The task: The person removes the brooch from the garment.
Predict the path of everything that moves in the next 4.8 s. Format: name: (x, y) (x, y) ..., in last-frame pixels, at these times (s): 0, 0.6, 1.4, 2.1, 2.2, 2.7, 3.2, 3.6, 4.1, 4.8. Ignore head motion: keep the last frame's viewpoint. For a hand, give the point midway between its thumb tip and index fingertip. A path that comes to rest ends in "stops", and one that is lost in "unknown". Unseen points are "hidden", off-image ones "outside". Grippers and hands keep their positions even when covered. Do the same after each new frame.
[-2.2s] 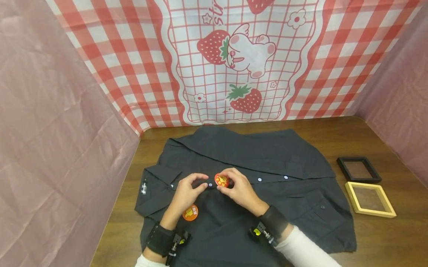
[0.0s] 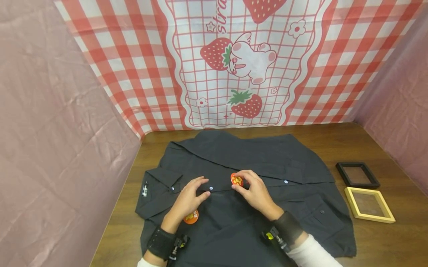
round red brooch with yellow design: (237, 179) (242, 182) (250, 182) (253, 181) (254, 181) (259, 182) (263, 182) (267, 180) (278, 179) (290, 177)
right hand: (237, 181) (241, 183) (250, 182) (253, 182) (254, 182) (259, 183) (263, 182) (267, 180) (277, 180) (288, 178)

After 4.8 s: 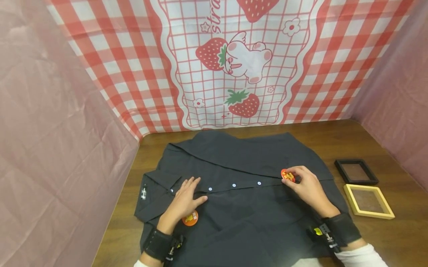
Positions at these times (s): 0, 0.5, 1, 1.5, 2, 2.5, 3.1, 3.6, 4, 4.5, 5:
round red brooch with yellow design: (288, 176) (294, 175) (300, 174) (309, 173) (316, 171) (322, 170) (329, 169) (335, 168) (342, 167) (352, 168) (354, 169)
right hand: (287, 176) (293, 175) (300, 174) (308, 172) (315, 170) (321, 170) (327, 167) (332, 167) (340, 166) (350, 167) (353, 168)

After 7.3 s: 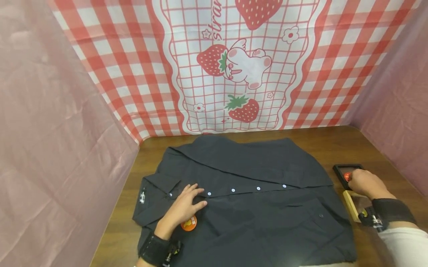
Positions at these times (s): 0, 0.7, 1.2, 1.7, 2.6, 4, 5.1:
left hand: (209, 196) (205, 193) (201, 190) (202, 190) (202, 193) (199, 188) unknown

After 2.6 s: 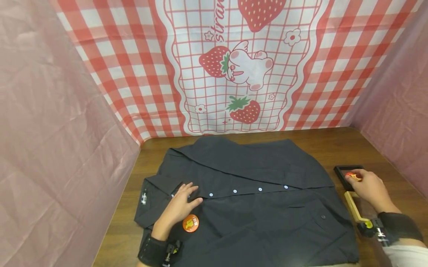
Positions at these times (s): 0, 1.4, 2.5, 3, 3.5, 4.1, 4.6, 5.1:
right hand: (352, 174) (345, 169) (335, 166) (327, 166) (321, 166) (315, 169) (312, 172) (305, 175)

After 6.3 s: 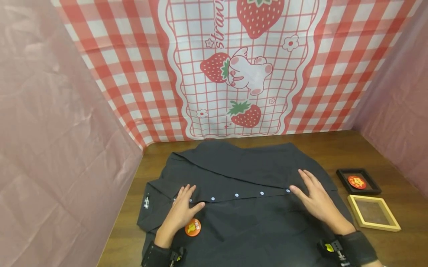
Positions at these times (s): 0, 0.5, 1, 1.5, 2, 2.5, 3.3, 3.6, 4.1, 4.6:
right hand: (297, 177) (291, 178) (283, 182) (273, 182) (263, 184) (255, 187) (240, 191) (235, 194) (229, 199) (224, 203)

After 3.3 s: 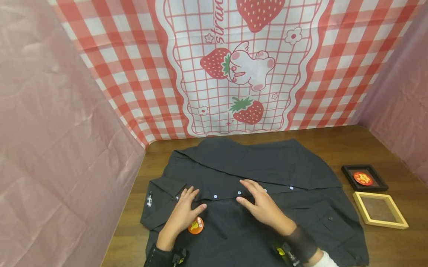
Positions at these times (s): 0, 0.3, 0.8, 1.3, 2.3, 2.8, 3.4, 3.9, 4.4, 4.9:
left hand: (206, 197) (207, 198) (207, 199) (207, 200) (206, 204) (207, 206) (204, 213) (204, 214) (203, 215) (201, 217)
right hand: (242, 189) (238, 193) (231, 198) (226, 202) (217, 206) (212, 219) (207, 225) (205, 226) stops

